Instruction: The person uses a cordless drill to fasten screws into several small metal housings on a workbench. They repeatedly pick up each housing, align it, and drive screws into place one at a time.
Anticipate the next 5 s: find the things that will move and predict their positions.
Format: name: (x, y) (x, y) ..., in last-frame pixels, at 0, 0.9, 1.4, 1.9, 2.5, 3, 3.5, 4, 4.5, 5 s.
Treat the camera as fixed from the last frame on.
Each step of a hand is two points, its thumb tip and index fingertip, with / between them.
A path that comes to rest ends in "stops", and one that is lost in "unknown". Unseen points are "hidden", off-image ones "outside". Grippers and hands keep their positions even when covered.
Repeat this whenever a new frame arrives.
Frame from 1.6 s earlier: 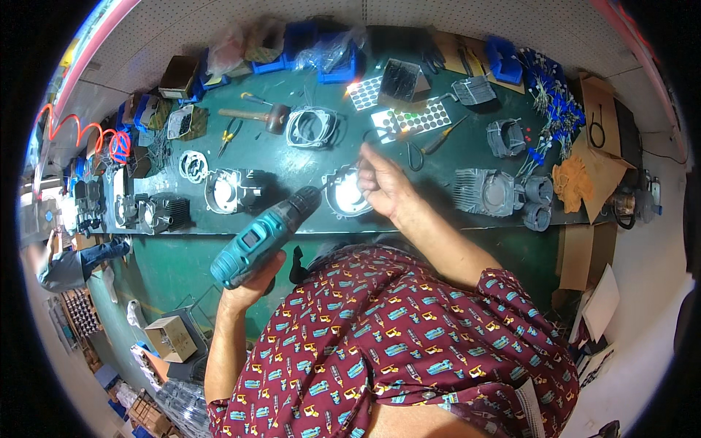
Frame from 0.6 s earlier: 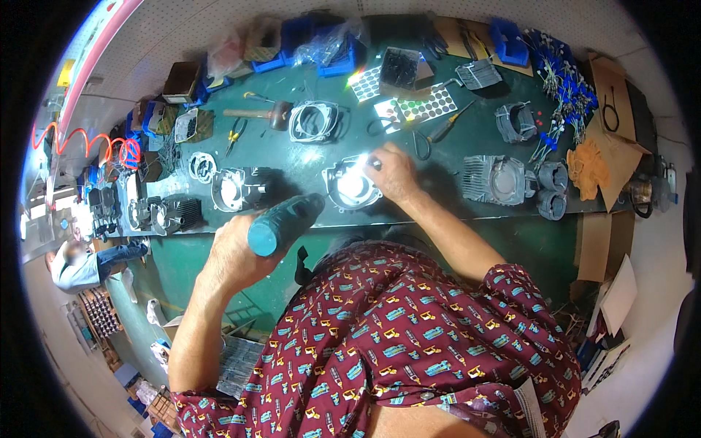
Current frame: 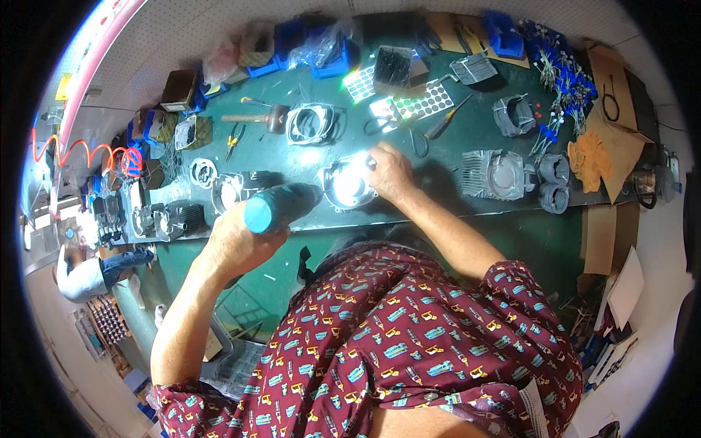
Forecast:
teal cordless drill: (278, 208) (264, 228) (264, 230) (266, 247) (299, 244) (304, 239) (276, 228) (331, 207) (383, 190) (449, 214)
left hand: (283, 232)/(284, 209) (285, 251)/(280, 233) (285, 253)/(279, 234) (280, 268)/(275, 249) (296, 266)/(290, 248) (311, 261)/(301, 245) (293, 260)/(296, 223) (343, 238)/(341, 218) (396, 221)/(392, 203) (471, 239)/(458, 221)
right hand: (357, 169)/(369, 161) (384, 145)/(378, 149) (377, 147)/(372, 154) (367, 150)/(373, 147) (357, 164)/(368, 159) (351, 165)/(358, 162) (355, 150)/(360, 148) (457, 191)/(453, 186) (527, 163)/(518, 161) (530, 151)/(520, 148)

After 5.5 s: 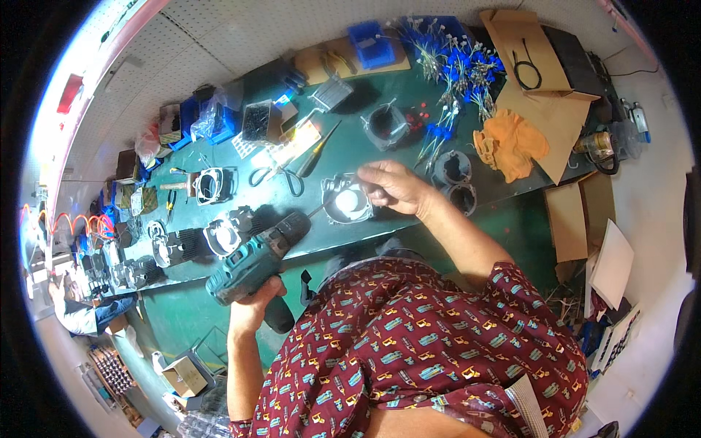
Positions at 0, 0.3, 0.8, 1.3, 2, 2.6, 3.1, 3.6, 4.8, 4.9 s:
teal cordless drill: (252, 263) (261, 260) (296, 255) (293, 192) (299, 189) (268, 224) (262, 244) (276, 259) (261, 273) (262, 275)
left hand: (279, 282)/(274, 267) (285, 280)/(279, 263) (311, 271)/(301, 259) (302, 224)/(301, 202) (311, 218)/(306, 196) (286, 247)/(279, 227) (284, 265)/(275, 248) (301, 277)/(292, 263) (283, 289)/(275, 276) (284, 291)/(274, 277)
right hand: (362, 171)/(356, 180) (358, 164)/(360, 167) (359, 186)/(357, 172) (359, 188)/(351, 175) (356, 189)/(354, 176) (378, 174)/(372, 164) (365, 158)/(365, 168) (377, 162)/(376, 167) (358, 170)/(351, 173) (358, 171)/(351, 174)

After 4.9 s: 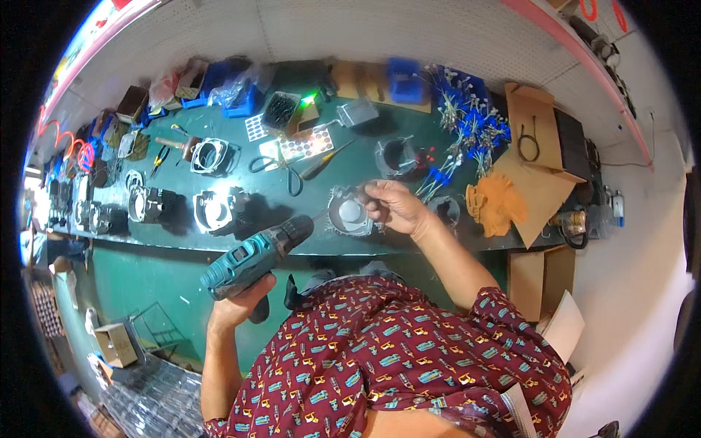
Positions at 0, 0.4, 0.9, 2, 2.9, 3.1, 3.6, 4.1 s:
teal cordless drill: (252, 258) (262, 285) (286, 271) (290, 263) (318, 263) (322, 263) (281, 254) (279, 268)
left hand: (271, 280)/(263, 264) (285, 304)/(274, 287) (306, 288)/(298, 270) (309, 281)/(299, 261) (327, 283)/(316, 271) (337, 283)/(319, 274) (305, 276)/(296, 245) (308, 287)/(296, 270)
right hand: (371, 188)/(363, 189) (351, 209)/(345, 193) (364, 237)/(343, 207) (361, 233)/(341, 209) (360, 235)/(342, 213) (362, 237)/(342, 211) (351, 219)/(337, 189) (365, 181)/(364, 190)

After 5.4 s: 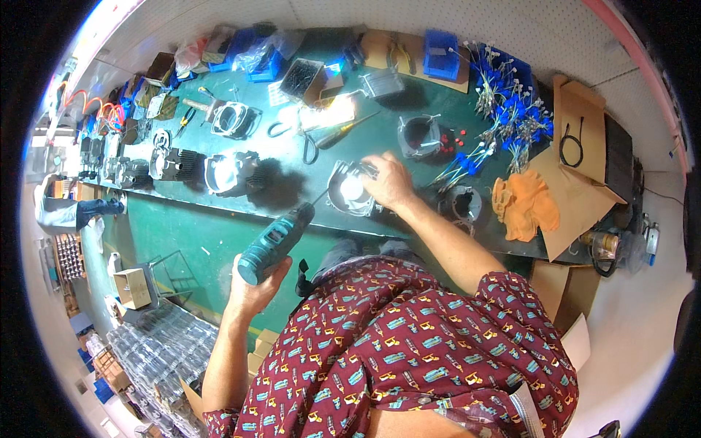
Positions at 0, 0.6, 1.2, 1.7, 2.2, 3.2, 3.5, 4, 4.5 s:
teal cordless drill: (274, 244) (285, 191) (286, 190) (272, 228) (274, 229) (260, 240) (264, 243) (292, 246) (334, 225)
left hand: (288, 262)/(283, 255) (285, 212)/(282, 194) (281, 218)/(280, 197) (289, 256)/(284, 232) (298, 253)/(292, 233) (280, 264)/(277, 248) (282, 267)/(278, 249) (304, 268)/(302, 250) (328, 243)/(320, 227)
right hand: (365, 176)/(365, 162) (364, 175)/(357, 163) (363, 174)/(358, 161) (398, 167)/(391, 158) (390, 173)/(380, 164) (386, 186)/(377, 183) (381, 166)/(380, 157) (362, 177)/(364, 166) (359, 174)/(360, 169)

